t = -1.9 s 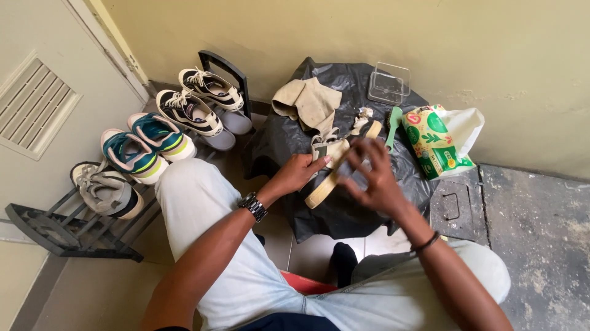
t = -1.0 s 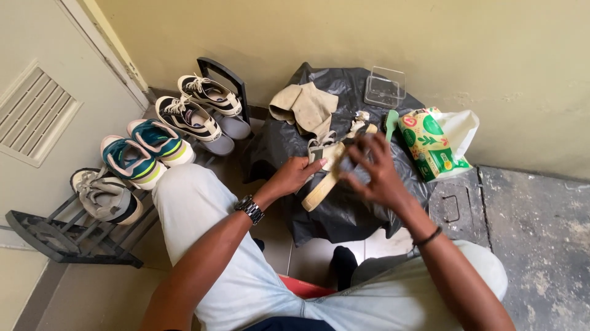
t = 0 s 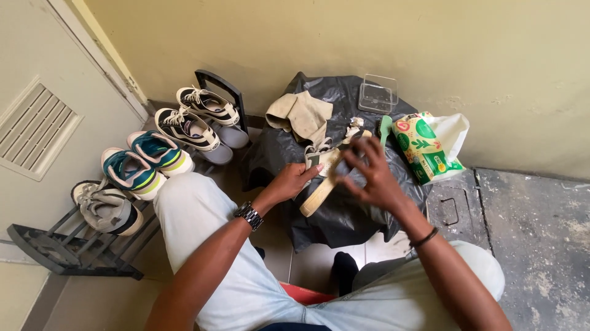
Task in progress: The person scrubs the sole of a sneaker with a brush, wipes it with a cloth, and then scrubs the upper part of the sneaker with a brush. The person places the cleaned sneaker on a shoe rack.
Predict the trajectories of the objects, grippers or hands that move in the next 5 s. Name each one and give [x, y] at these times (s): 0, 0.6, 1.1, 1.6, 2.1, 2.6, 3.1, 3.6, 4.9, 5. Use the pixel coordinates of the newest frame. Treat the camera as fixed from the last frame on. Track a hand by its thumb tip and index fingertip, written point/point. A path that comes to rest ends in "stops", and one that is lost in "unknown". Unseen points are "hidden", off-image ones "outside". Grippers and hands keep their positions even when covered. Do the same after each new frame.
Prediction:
dark block shoe brush: [349, 163] [359, 145] [359, 146] [357, 151] [356, 160] [356, 159] [359, 161] [350, 171] [337, 188] [326, 201]
right hand: [337, 178]/[340, 154] [347, 157]/[354, 133] [348, 158]/[354, 134] [347, 165]/[355, 139] [344, 172]/[351, 147] [344, 171]/[349, 146] [349, 170]/[354, 146] [340, 182]/[344, 156] [323, 203]/[327, 175] [314, 220]/[311, 193]

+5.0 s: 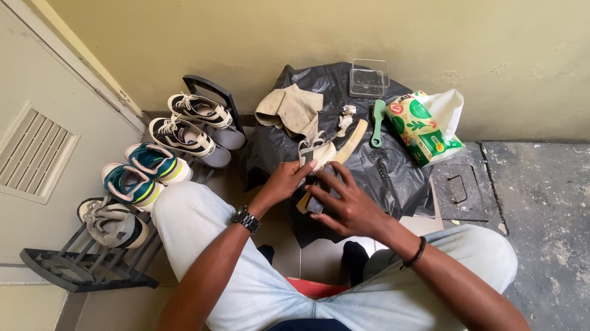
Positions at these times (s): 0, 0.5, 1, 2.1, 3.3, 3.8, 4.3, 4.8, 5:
dark block shoe brush: [321, 197] [320, 198] [322, 190] [332, 177] [333, 176] [333, 175] [340, 162] [346, 153] [362, 129]
right hand: [311, 216]/[305, 190] [310, 219]/[304, 190] [313, 212]/[307, 183] [321, 190]/[322, 164] [322, 188]/[322, 160] [320, 189]/[322, 162] [325, 177]/[328, 151] [333, 168]/[334, 143] [349, 141]/[357, 117]

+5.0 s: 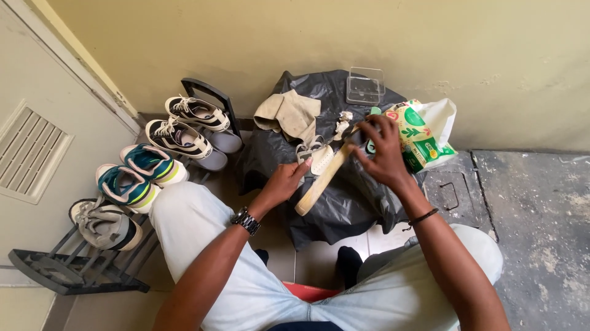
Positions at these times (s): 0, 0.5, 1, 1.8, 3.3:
cream, grey and black sneaker: [324, 165] [326, 165] [356, 155] [356, 164] [343, 162]
dark block shoe brush: [360, 135] [375, 127] [380, 126] [391, 124] [381, 115]
left hand: [308, 163]/[294, 185] [310, 165]/[296, 186] [321, 173]/[322, 182] [319, 171]/[322, 175] [339, 189]/[367, 136]
right hand: [348, 146]/[356, 124] [363, 134]/[374, 117] [409, 114]/[384, 107] [400, 126]/[390, 109] [367, 132]/[397, 92]

